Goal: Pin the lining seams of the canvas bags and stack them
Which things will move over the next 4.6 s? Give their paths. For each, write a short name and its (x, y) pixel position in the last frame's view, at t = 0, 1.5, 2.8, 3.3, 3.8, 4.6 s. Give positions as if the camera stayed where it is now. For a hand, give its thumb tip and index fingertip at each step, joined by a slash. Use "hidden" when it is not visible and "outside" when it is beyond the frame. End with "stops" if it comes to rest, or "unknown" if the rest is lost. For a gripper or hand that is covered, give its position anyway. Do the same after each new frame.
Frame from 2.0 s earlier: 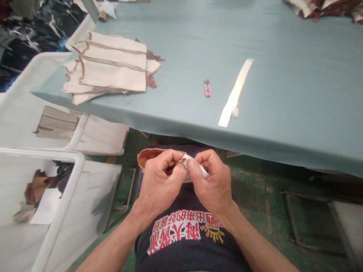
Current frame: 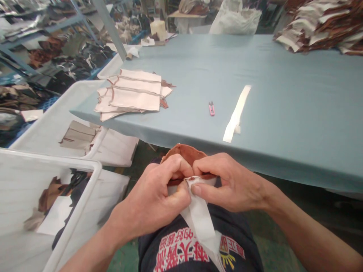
cream canvas bag with brown trim: (194, 193) (200, 192) (207, 198) (208, 201) (202, 202) (201, 206)
left hand: (180, 187)/(188, 188) (185, 185)/(193, 190) (194, 183)/(200, 187) (192, 188)/(201, 192) (195, 185)/(189, 198) (196, 194)/(180, 200)
right hand: (194, 186)/(212, 187) (204, 179)/(209, 195) (209, 188)/(216, 193) (207, 193)/(217, 199) (211, 192)/(211, 202) (208, 197)/(212, 206)

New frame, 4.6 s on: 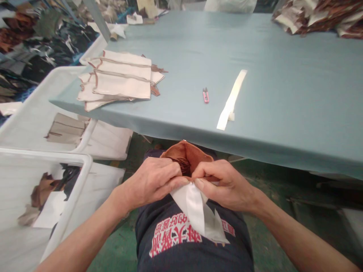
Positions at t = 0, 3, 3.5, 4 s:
cream canvas bag with brown trim: (193, 193) (161, 171) outside (65, 128)
left hand: (186, 182)/(172, 188) (56, 148)/(64, 173) outside (102, 74)/(97, 74)

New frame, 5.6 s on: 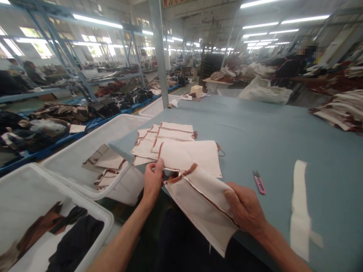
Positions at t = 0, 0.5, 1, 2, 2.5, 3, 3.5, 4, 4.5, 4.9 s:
cream canvas bag with brown trim: (204, 206) (229, 248) outside outside outside outside outside outside outside outside

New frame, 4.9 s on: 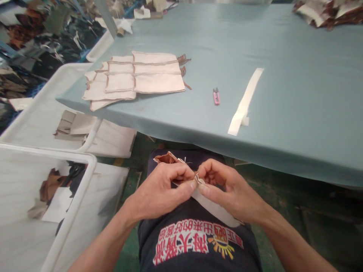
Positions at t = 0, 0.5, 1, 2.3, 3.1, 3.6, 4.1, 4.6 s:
cream canvas bag with brown trim: (201, 193) (199, 197) (195, 190) (197, 192) (184, 183) (183, 188) (192, 190) (206, 177)
left hand: (193, 185)/(192, 194) (190, 184)/(189, 197) (189, 180)/(189, 196) (196, 184)/(191, 195) (187, 181)/(181, 193) (179, 172)/(184, 192) (189, 182)/(184, 199) (205, 163)/(205, 177)
right hand: (193, 185)/(199, 185) (192, 185)/(198, 188) (197, 182)/(195, 183) (197, 180)/(202, 190) (187, 189)/(192, 197) (192, 188)/(200, 197) (194, 193)/(199, 198) (206, 169)/(213, 180)

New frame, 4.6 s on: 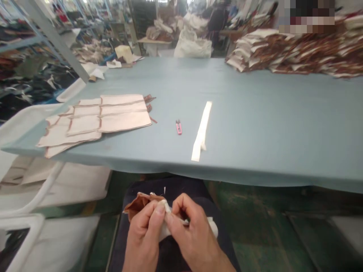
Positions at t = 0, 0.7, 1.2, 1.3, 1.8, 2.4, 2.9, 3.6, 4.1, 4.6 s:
cream canvas bag with brown trim: (167, 219) (181, 195) (179, 186) (181, 186) (189, 187) (193, 182) (192, 181) (191, 180) (190, 181) (192, 179)
left hand: (163, 204)/(169, 218) (179, 177)/(175, 190) (180, 164)/(177, 169) (184, 161)/(182, 162) (201, 154)/(201, 152) (204, 153)/(201, 143) stops
right hand: (167, 210)/(177, 220) (201, 160)/(200, 156) (203, 150)/(206, 159) (205, 148)/(209, 158) (214, 137)/(218, 147) (217, 127)/(220, 136) (219, 102)/(218, 104) (198, 138)/(202, 133) (194, 119)/(198, 124) (207, 98)/(208, 105)

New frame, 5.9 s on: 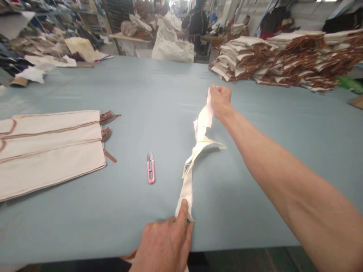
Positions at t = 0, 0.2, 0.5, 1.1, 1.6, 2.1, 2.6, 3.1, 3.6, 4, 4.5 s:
cream canvas bag with brown trim: (136, 257) (134, 257) outside (154, 264) (141, 266) (168, 226) (146, 227) (141, 232) outside hidden hidden
bundle of white fabric strips: (190, 170) (189, 170) (188, 175) (188, 180) (188, 180) (188, 180) (188, 180) (186, 174) (182, 173) stops
white fabric strip: (204, 117) (207, 118) (205, 115) (193, 124) (191, 125) (177, 129) (164, 148) (158, 143) (53, 217) hidden hidden
left hand: (180, 226)/(186, 203) (181, 225)/(185, 201) (176, 233)/(177, 207) (178, 171)/(174, 163) (163, 168)/(152, 188) (187, 144)/(184, 149) (164, 145)/(167, 150) (149, 144)/(159, 145) (30, 212)/(16, 228) unknown
right hand: (210, 83)/(205, 96) (212, 85)/(207, 96) (208, 86)/(205, 99) (191, 100)/(190, 110) (192, 99)/(189, 110) (176, 110)/(176, 116) (172, 115)/(169, 124) (174, 140)/(177, 147) (172, 129)/(178, 130) outside unknown

